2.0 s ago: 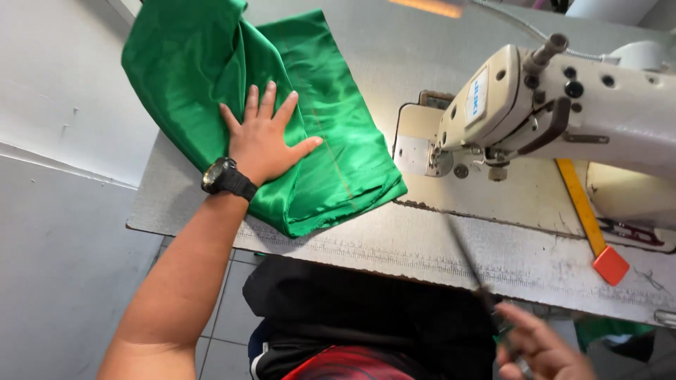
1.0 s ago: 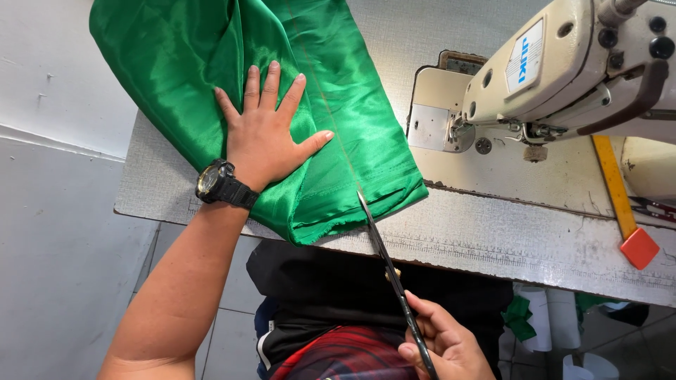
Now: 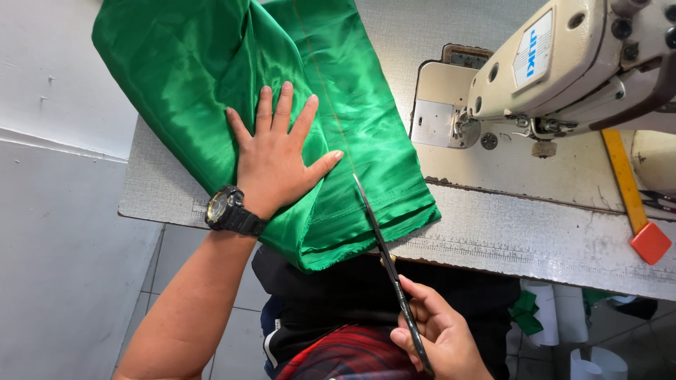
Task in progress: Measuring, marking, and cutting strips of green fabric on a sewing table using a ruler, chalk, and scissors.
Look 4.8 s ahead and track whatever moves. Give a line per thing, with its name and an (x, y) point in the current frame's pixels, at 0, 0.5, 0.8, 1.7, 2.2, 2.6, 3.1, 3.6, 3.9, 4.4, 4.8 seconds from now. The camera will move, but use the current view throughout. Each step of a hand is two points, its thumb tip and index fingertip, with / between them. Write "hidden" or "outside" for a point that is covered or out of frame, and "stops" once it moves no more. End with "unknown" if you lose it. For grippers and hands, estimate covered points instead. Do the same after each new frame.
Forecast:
black tailor scissors: (390, 266) (384, 260) (387, 267) (382, 249) (375, 224) (364, 193) (360, 177) (353, 155) (348, 139) (345, 126) (339, 104)
large green satin fabric: (259, 121) (265, 130) (265, 132) (269, 136) (268, 132) stops
left hand: (339, 154)/(313, 96) (337, 164)/(319, 112) (336, 171)/(319, 118) (342, 194)/(323, 137) (339, 193)/(319, 135) (338, 192)/(316, 134) (338, 193)/(316, 133) (337, 194)/(315, 135) (339, 193)/(315, 135) (339, 194)/(316, 136) (335, 199)/(316, 137)
right hand: (395, 334)/(399, 279) (385, 326)/(394, 271) (390, 337)/(398, 281) (378, 309)/(388, 257) (370, 280)/(379, 234) (358, 246)/(368, 207) (353, 231)/(366, 193) (340, 200)/(355, 166) (334, 184)/(351, 153) (331, 164)/(349, 134) (329, 146)/(343, 120)

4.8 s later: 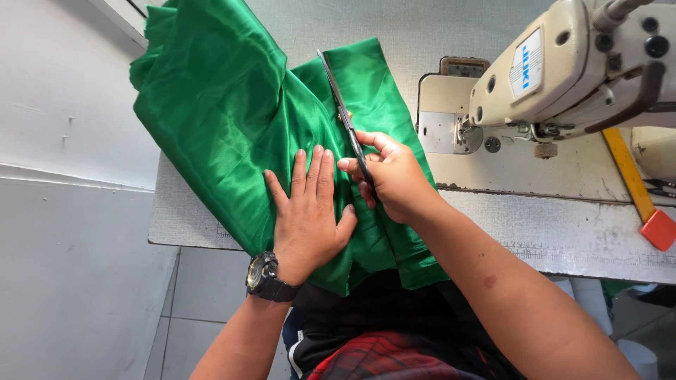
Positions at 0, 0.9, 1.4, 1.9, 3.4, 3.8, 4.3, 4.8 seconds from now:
black tailor scissors: (346, 120) (585, 189) (590, 186) stops
large green satin fabric: (280, 153) (237, 193) outside outside outside stops
long green satin strip: hidden (397, 176) (397, 176) (397, 176) (397, 176) (397, 189) (410, 265) (471, 245)
black fabric garment: (391, 308) (391, 308) (391, 308) (391, 308) (479, 360) (477, 377) stops
left hand: (350, 210)/(329, 154) (226, 216)/(215, 233) outside (388, 341)/(389, 301) outside outside/(390, 330) (374, 314)/(384, 323) (143, 233)/(136, 263)
right hand: (342, 161)/(352, 135) (588, 263)/(610, 217) outside outside outside/(507, 360) (429, 305)/(430, 301) (500, 326)/(493, 336) outside

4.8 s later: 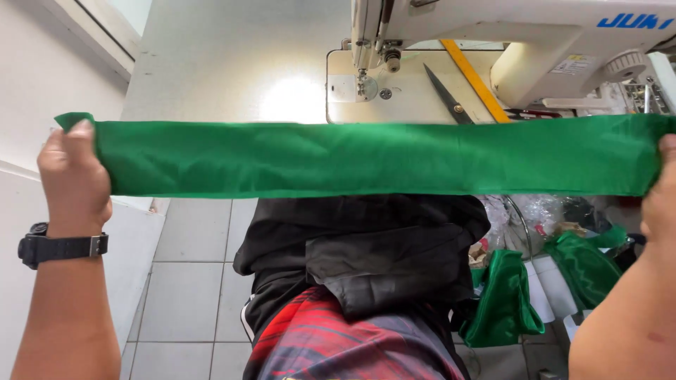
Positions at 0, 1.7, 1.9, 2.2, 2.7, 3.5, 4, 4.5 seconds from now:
black tailor scissors: (454, 107) (454, 107) (454, 107) (454, 107) (454, 107) (454, 107) (464, 111) (470, 129)
long green satin strip: (370, 158) (427, 190) (443, 232) (450, 212) (421, 207) (379, 197) (302, 165) (314, 162)
left hand: (85, 129)/(79, 156) (206, 84)/(198, 92) (338, 121)/(337, 74) (451, 231)/(463, 216) (428, 186)/(432, 197) (367, 228)/(377, 212) (267, 132)/(260, 105) (328, 153)/(327, 135)

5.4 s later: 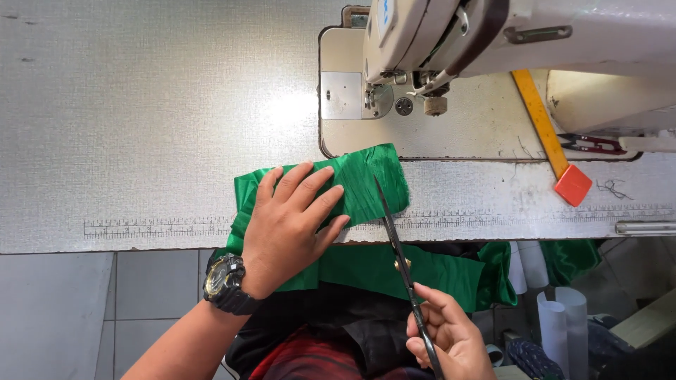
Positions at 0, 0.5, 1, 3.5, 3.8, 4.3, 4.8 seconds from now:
black tailor scissors: (402, 266) (400, 265) (403, 259) (543, 142) stops
long green satin strip: (317, 201) (317, 209) (311, 218) (480, 249) (459, 245) (558, 304) (449, 242)
black fabric garment: (354, 311) (354, 311) (354, 311) (382, 329) (373, 296) (379, 310) (321, 312)
left hand: (345, 215)/(339, 192) (349, 227)/(344, 203) (350, 236)/(346, 215) outside (405, 361)/(408, 323) outside outside
right hand: (412, 334)/(417, 284) (405, 331)/(412, 280) (405, 327)/(413, 275) (466, 272)/(477, 246) (463, 265)/(465, 255) (531, 321)/(537, 311) (444, 257)/(455, 235)

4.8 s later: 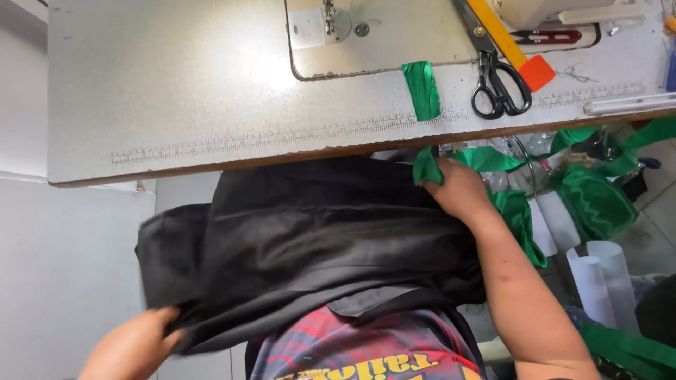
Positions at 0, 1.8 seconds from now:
long green satin strip: (428, 167) (537, 242)
black fabric garment: (317, 248) (220, 204)
left hand: (184, 327)/(180, 314) outside
right hand: (424, 180)/(434, 161) (555, 268)/(516, 242)

